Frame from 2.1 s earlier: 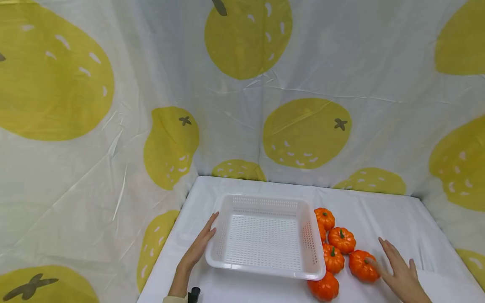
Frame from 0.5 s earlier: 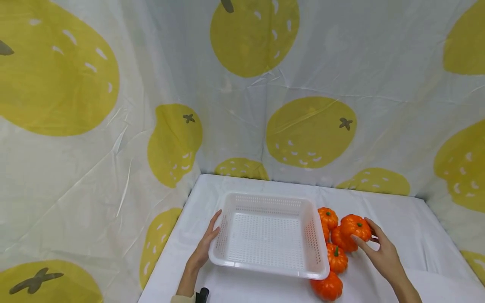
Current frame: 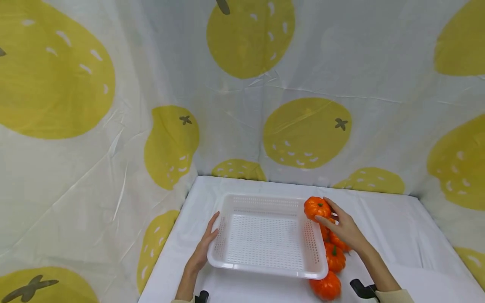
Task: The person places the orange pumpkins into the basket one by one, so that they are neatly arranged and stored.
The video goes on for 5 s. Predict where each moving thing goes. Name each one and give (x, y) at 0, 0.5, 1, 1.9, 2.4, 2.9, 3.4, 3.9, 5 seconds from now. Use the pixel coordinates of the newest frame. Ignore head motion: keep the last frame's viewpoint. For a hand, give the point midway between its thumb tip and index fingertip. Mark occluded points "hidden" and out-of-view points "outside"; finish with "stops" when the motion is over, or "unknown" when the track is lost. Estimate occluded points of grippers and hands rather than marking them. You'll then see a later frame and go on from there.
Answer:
small orange pumpkin: (317, 210) (294, 207) (269, 207) (245, 214) (243, 219) (241, 221) stops
right hand: (328, 208) (302, 205) (277, 205) (252, 213) (249, 218) (247, 219) (246, 219) (245, 218) (332, 207)

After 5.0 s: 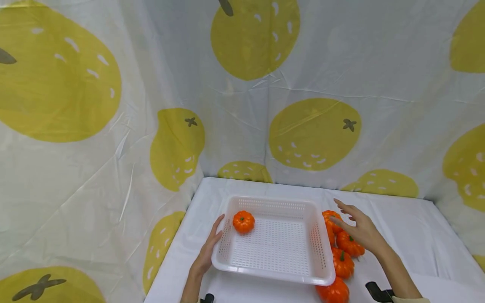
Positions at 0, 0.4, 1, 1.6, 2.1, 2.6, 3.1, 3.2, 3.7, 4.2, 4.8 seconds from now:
small orange pumpkin: (349, 243) (349, 243) (351, 243) (358, 243) (358, 243) (358, 241) (356, 231) (357, 228) (350, 214) (333, 204) (304, 203)
right hand: (339, 211) (363, 232) (358, 240) (370, 243) (368, 244) (369, 241) (367, 229) (368, 227) (359, 214) (343, 204) (312, 203)

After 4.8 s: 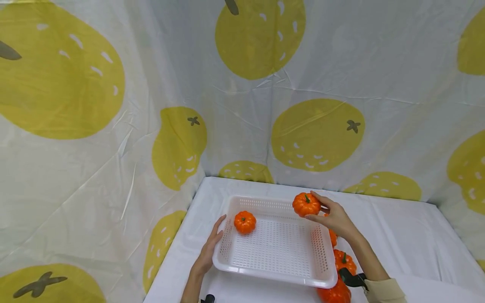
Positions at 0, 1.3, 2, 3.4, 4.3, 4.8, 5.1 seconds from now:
small orange pumpkin: (306, 205) (270, 216) (268, 223) stops
right hand: (315, 204) (276, 215) (274, 223) (277, 220) (341, 210) (346, 219) (341, 221)

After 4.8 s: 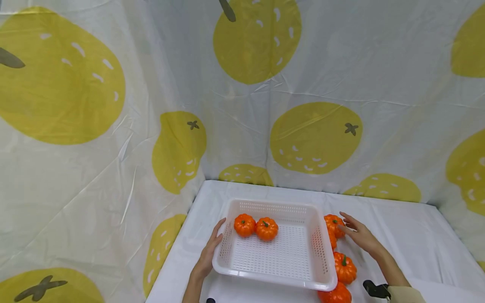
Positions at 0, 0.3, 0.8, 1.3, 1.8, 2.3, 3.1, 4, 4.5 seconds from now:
small orange pumpkin: (334, 226) (334, 225) (336, 225) (336, 226) (339, 220) (333, 206) (309, 209) (293, 214) (290, 220)
right hand: (345, 220) (340, 222) (343, 223) (344, 223) (348, 218) (342, 204) (318, 206) (300, 212) (296, 219)

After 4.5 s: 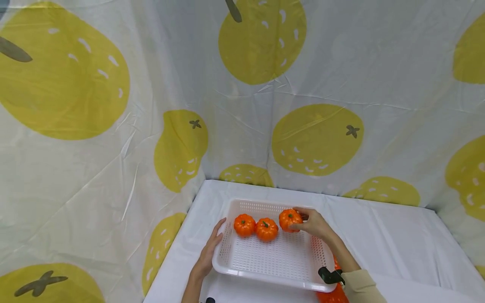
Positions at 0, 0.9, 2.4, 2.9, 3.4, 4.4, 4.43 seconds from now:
small orange pumpkin: (290, 221) (290, 228) stops
right hand: (297, 219) (295, 226) (315, 217) (345, 238) (351, 259) (346, 266) (346, 266)

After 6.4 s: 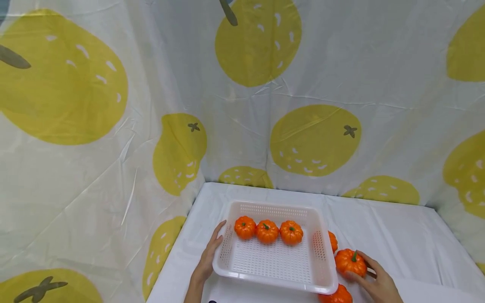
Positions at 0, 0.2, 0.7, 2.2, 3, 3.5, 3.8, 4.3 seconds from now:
small orange pumpkin: (351, 264) (353, 257) (340, 224) (265, 225) (253, 236) (247, 248) (244, 255) (244, 259)
right hand: (358, 261) (362, 254) (347, 223) (271, 223) (260, 234) (253, 248) (249, 251) (248, 256)

